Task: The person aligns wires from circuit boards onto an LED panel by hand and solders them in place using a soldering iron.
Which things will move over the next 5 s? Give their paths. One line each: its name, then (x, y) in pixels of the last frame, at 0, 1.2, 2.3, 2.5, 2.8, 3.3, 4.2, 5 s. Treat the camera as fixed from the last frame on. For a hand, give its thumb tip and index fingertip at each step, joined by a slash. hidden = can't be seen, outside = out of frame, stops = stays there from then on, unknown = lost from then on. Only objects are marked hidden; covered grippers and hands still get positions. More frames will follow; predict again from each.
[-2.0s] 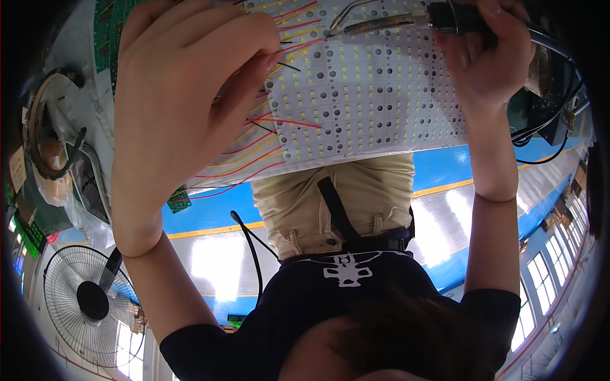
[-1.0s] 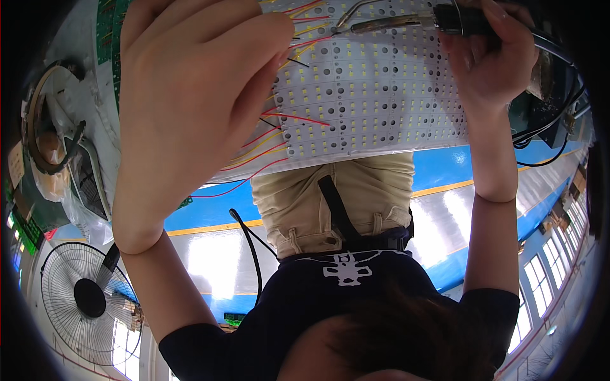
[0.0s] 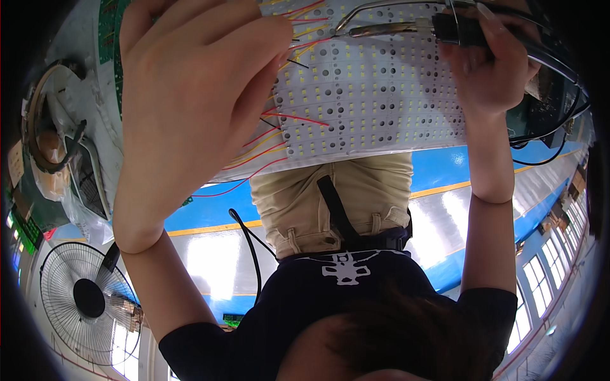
soldering iron with solder feed tube: (455, 29) (471, 23) (464, 21) (460, 20) (461, 21) (455, 23) (449, 25) (448, 28)
yellow wire: (292, 58) (292, 58) (292, 58) (275, 90) (291, 90) (297, 76) (308, 51) (309, 51)
left hand: (271, 55)/(265, 53) (194, 58)/(197, 27) (208, 115)/(211, 99) (222, 118)/(228, 99) (237, 108)/(250, 94) (246, 65)/(262, 58) (263, 62)/(278, 58) (267, 65)/(277, 59)
right hand: (487, 16)/(482, 25) (519, 43)/(501, 15) (471, 25)/(489, 6) (499, 10)/(488, 28) (510, 17)/(485, 24) (500, 12)/(477, 24) (498, 16)/(477, 21) (488, 20)/(480, 32)

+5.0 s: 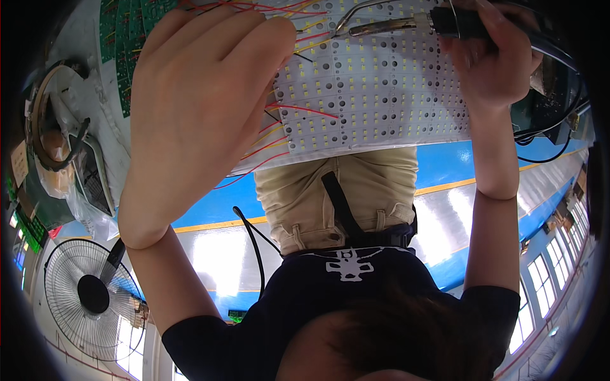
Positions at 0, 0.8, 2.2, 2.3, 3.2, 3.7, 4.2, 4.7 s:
soldering iron with solder feed tube: (451, 22) (452, 24) outside (495, 14) (456, 41) (459, 46) stops
yellow wire: (311, 46) (313, 45) (289, 41) stops
red wire: (313, 110) (313, 110) (313, 110) (304, 100) (301, 55) (313, 57) (316, 55) (317, 53)
left hand: (269, 60)/(278, 54) (269, 55)/(280, 52) (216, 112)/(215, 91) (231, 106)/(230, 88) (265, 71)/(266, 65) (264, 70)/(280, 62) (264, 71)/(281, 57) (271, 68)/(283, 57)

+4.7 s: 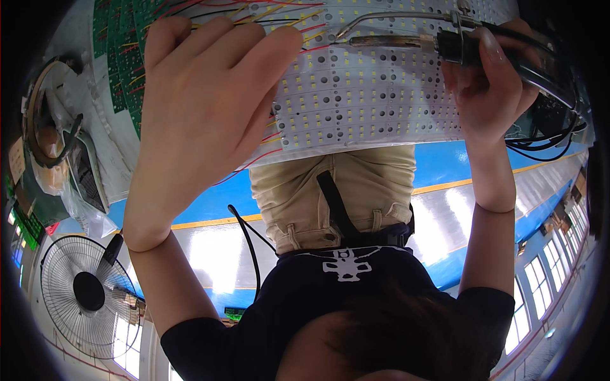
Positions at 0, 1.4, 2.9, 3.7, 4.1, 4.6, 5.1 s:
soldering iron with solder feed tube: (457, 48) (456, 45) (454, 42) (459, 43) (471, 38) (563, 131) (548, 147)
red wire: (312, 49) (305, 51) (303, 51) (306, 51) (303, 51) (298, 54) (298, 54)
left hand: (264, 64)/(277, 52) (267, 60)/(256, 51) (273, 64)/(268, 58) (275, 64)/(274, 59) (273, 64)/(272, 60) (242, 80)/(234, 67) (188, 80)/(180, 74)
right hand: (491, 45)/(479, 37) (484, 43)/(486, 38) (483, 38)/(480, 42) (490, 40)/(477, 33) (500, 37)/(487, 37) (568, 146)/(563, 140) (548, 151)/(548, 152)

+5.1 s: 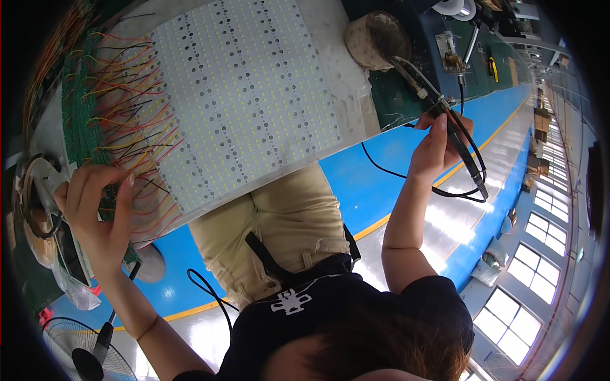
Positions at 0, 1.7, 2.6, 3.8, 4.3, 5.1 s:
soldering iron with solder feed tube: (440, 110) (459, 97) (448, 111) (307, 96) (314, 96) (307, 96)
red wire: (171, 151) (171, 151) (171, 151) (192, 142) hidden hidden
left hand: (124, 180)/(118, 177) (137, 205)/(129, 201) (161, 197)/(153, 187) (214, 189)/(186, 155) unknown
right hand: (439, 114)/(445, 115) (473, 97)/(463, 102) (471, 115)/(447, 118) (339, 78)/(305, 78) (331, 79)/(302, 77) (342, 72)/(297, 75)

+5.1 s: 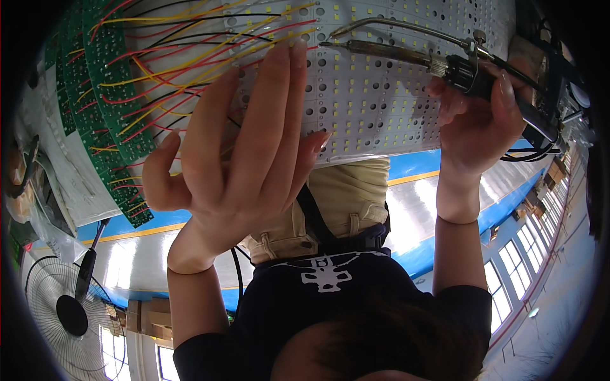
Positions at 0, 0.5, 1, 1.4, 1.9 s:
right hand: (515, 86)/(470, 48) (517, 88)/(474, 50) (519, 95)/(472, 56) (517, 93)/(473, 59) (503, 83)/(480, 57)

